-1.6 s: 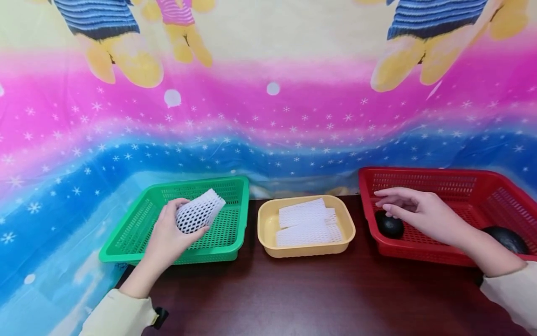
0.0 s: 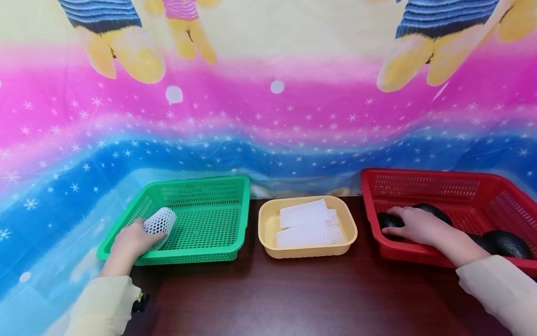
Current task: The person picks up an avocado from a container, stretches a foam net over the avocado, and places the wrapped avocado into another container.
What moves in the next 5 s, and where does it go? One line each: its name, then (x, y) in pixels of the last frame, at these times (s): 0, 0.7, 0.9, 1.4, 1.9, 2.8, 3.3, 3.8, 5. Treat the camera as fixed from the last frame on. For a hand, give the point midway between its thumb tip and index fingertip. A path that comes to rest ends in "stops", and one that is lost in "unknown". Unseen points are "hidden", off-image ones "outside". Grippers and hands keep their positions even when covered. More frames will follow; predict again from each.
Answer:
avocado wrapped in white foam net: (159, 225) (161, 231) (162, 234) (160, 235) (159, 233) (159, 234) (148, 240) stops
dark avocado: (392, 224) (391, 224) (391, 224) (391, 224) (391, 223) (395, 218) (398, 217) (399, 214) (364, 236)
left hand: (154, 226) (158, 240) (159, 243) (155, 240) (154, 244) (162, 226) (178, 219) (192, 209) (228, 210)
right hand: (389, 224) (390, 224) (390, 224) (390, 225) (391, 226) (396, 220) (400, 218) (399, 215) (365, 237)

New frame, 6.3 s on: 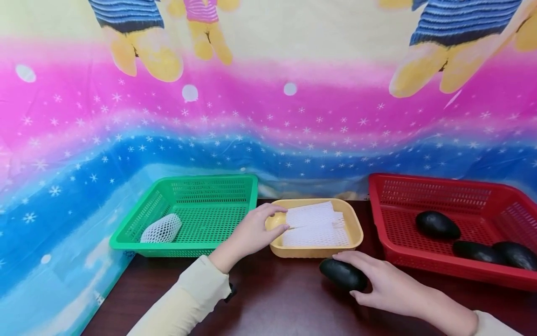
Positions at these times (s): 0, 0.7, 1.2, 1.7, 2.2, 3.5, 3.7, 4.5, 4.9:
dark avocado: (343, 274) (331, 283) (329, 289) (328, 287) stops
white foam net sleeve: (311, 235) (311, 235) (311, 235) (315, 235) (316, 235) (315, 226) (316, 225) (315, 233) (312, 240)
left hand: (291, 220) (302, 229) (305, 235) (308, 238) (309, 237) (307, 221) (306, 221) (307, 232) (310, 240)
right hand: (342, 278) (330, 287) (327, 292) (327, 289) (326, 288) (329, 269) (334, 257) (338, 248) (329, 253)

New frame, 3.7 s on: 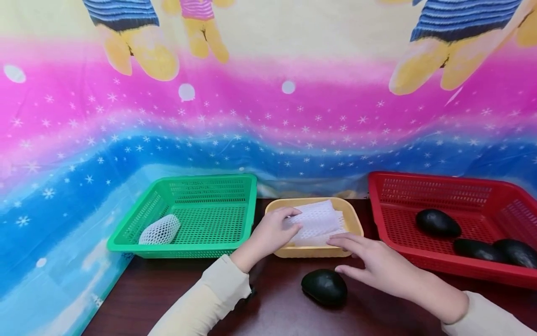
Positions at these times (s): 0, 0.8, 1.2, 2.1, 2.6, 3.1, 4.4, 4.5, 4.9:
white foam net sleeve: (315, 225) (315, 234) (311, 241) (310, 246) (311, 247) (304, 260) (299, 264) (298, 263) (292, 268)
left hand: (306, 221) (306, 232) (310, 240) (303, 243) (297, 247) (301, 248) (296, 259) (300, 258) (290, 252)
right hand: (334, 257) (338, 248) (329, 254) (335, 260) (341, 261) (335, 273) (319, 265) (319, 266) (318, 275)

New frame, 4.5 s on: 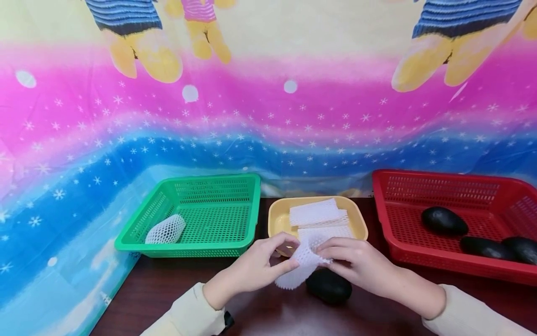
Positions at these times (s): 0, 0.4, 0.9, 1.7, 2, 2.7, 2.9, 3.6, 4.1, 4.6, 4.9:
dark avocado: (329, 287) (329, 287) (329, 287) (329, 287) (329, 287) (329, 287) (329, 287) (331, 284) (331, 286) (334, 276) (333, 264)
white foam net sleeve: (301, 261) (296, 266) (295, 262) (291, 261) (284, 255) (274, 263) (274, 265) (275, 268) stops
left hand: (303, 257) (293, 250) (283, 240) (304, 260) (296, 253) (283, 260) (283, 262) (285, 266) (285, 269) stops
right hand: (322, 264) (322, 273) (325, 274) (312, 272) (305, 260) (323, 281) (330, 288) (335, 288) (332, 291) (336, 280) (337, 269)

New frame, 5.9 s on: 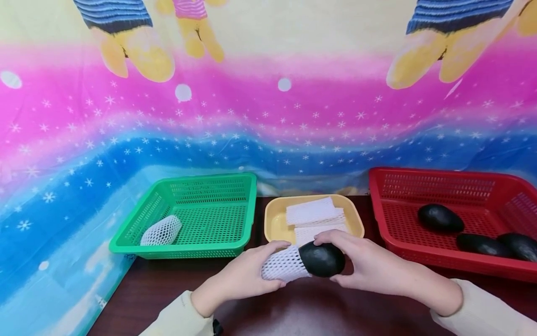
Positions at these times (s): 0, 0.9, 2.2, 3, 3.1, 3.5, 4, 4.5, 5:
dark avocado: (321, 259) (313, 260) (305, 263) (303, 263) (301, 261) (297, 257) stops
white foam net sleeve: (284, 265) (289, 261) (298, 265) (302, 264) (301, 261) stops
left hand: (292, 265) (299, 262) (311, 268) (306, 266) (303, 263) (302, 255) stops

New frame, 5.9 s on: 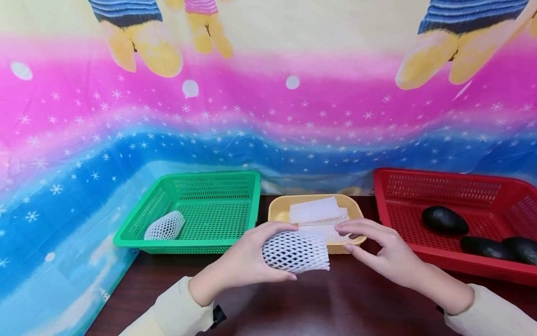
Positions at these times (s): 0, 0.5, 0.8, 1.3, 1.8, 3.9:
dark avocado: (289, 252) (265, 240) (246, 226) (218, 210) (201, 208) (193, 223)
white foam net sleeve: (295, 252) (271, 239) (250, 224) (223, 207) (206, 206) (196, 222)
left hand: (301, 254) (274, 241) (251, 226) (225, 210) (207, 207) (192, 224)
right hand: (342, 241) (365, 230) (382, 224) (410, 208) (444, 195) unknown

